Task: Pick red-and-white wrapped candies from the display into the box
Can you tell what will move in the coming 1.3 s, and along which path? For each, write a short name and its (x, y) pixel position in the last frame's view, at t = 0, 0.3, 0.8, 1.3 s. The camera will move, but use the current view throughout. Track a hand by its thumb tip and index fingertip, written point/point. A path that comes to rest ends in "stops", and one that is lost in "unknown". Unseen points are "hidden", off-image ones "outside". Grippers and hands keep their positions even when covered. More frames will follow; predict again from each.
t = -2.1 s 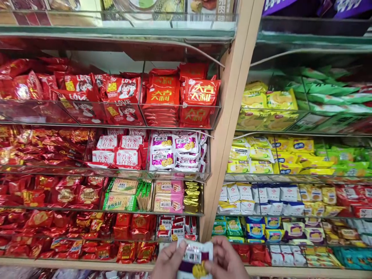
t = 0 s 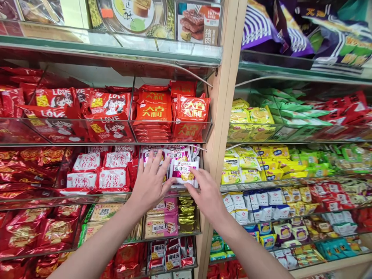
purple-and-white snack packet: (184, 173) (214, 175) (199, 170) hidden
left hand: (174, 178)/(169, 157) (183, 177)/(184, 159) (181, 176)/(183, 160) unknown
right hand: (189, 184)/(189, 170) (216, 191)/(215, 174) (208, 176)/(199, 165) (198, 169)/(195, 173)

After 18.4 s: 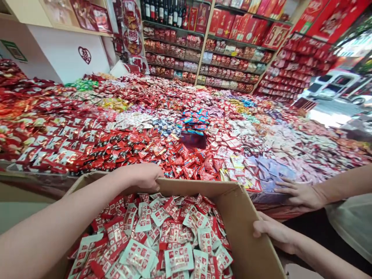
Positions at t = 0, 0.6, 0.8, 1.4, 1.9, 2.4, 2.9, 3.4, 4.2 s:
cardboard box of candies: (163, 232) (167, 217) (168, 218) (166, 230) (162, 232) stops
left hand: (157, 189)/(156, 188) (161, 187)/(161, 190) (163, 188)/(161, 188) (165, 187)/(167, 187) (196, 225)/(195, 203) (182, 217)/(184, 200) (188, 203)/(186, 202) (189, 204)/(185, 191) (187, 207)/(188, 193)
right hand: (255, 233)/(241, 219) (245, 218)/(243, 202) (202, 225)/(204, 204) (203, 220)/(196, 205) (195, 214)/(197, 201) (192, 209)/(192, 206) (192, 209)/(191, 209) (194, 211)/(194, 197) (196, 211)/(199, 210)

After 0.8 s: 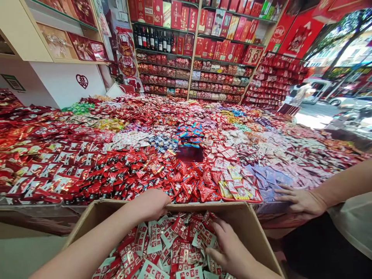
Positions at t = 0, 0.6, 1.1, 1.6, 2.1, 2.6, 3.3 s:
cardboard box of candies: (171, 244) (171, 259) (167, 262) stops
red-and-white wrapped candy: hidden hidden (197, 233) (202, 227) (198, 233) (194, 225) (197, 228)
left hand: (165, 210)/(163, 211) (167, 209)/(169, 208) (201, 250)/(199, 224) (186, 241)/(187, 222) (191, 224)/(189, 223) (193, 225)/(188, 212) (191, 230)/(190, 213)
right hand: (209, 248)/(208, 223) (209, 241)/(200, 225) (199, 237)/(200, 222) (196, 231)/(196, 227) (196, 232)/(195, 231) (199, 234)/(197, 217) (200, 234)/(203, 231)

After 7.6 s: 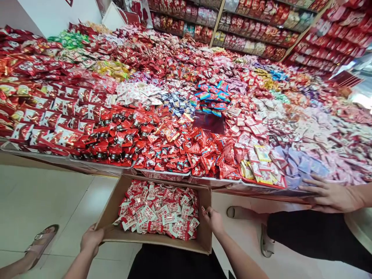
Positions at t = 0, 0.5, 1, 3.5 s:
cardboard box of candies: (158, 212) (158, 199) (160, 203) hidden
red-and-white wrapped candy: hidden (201, 211) (187, 200) hidden
right hand: (206, 211)/(206, 216) (203, 210)/(202, 215) (198, 198)/(196, 198) (201, 107)/(201, 108)

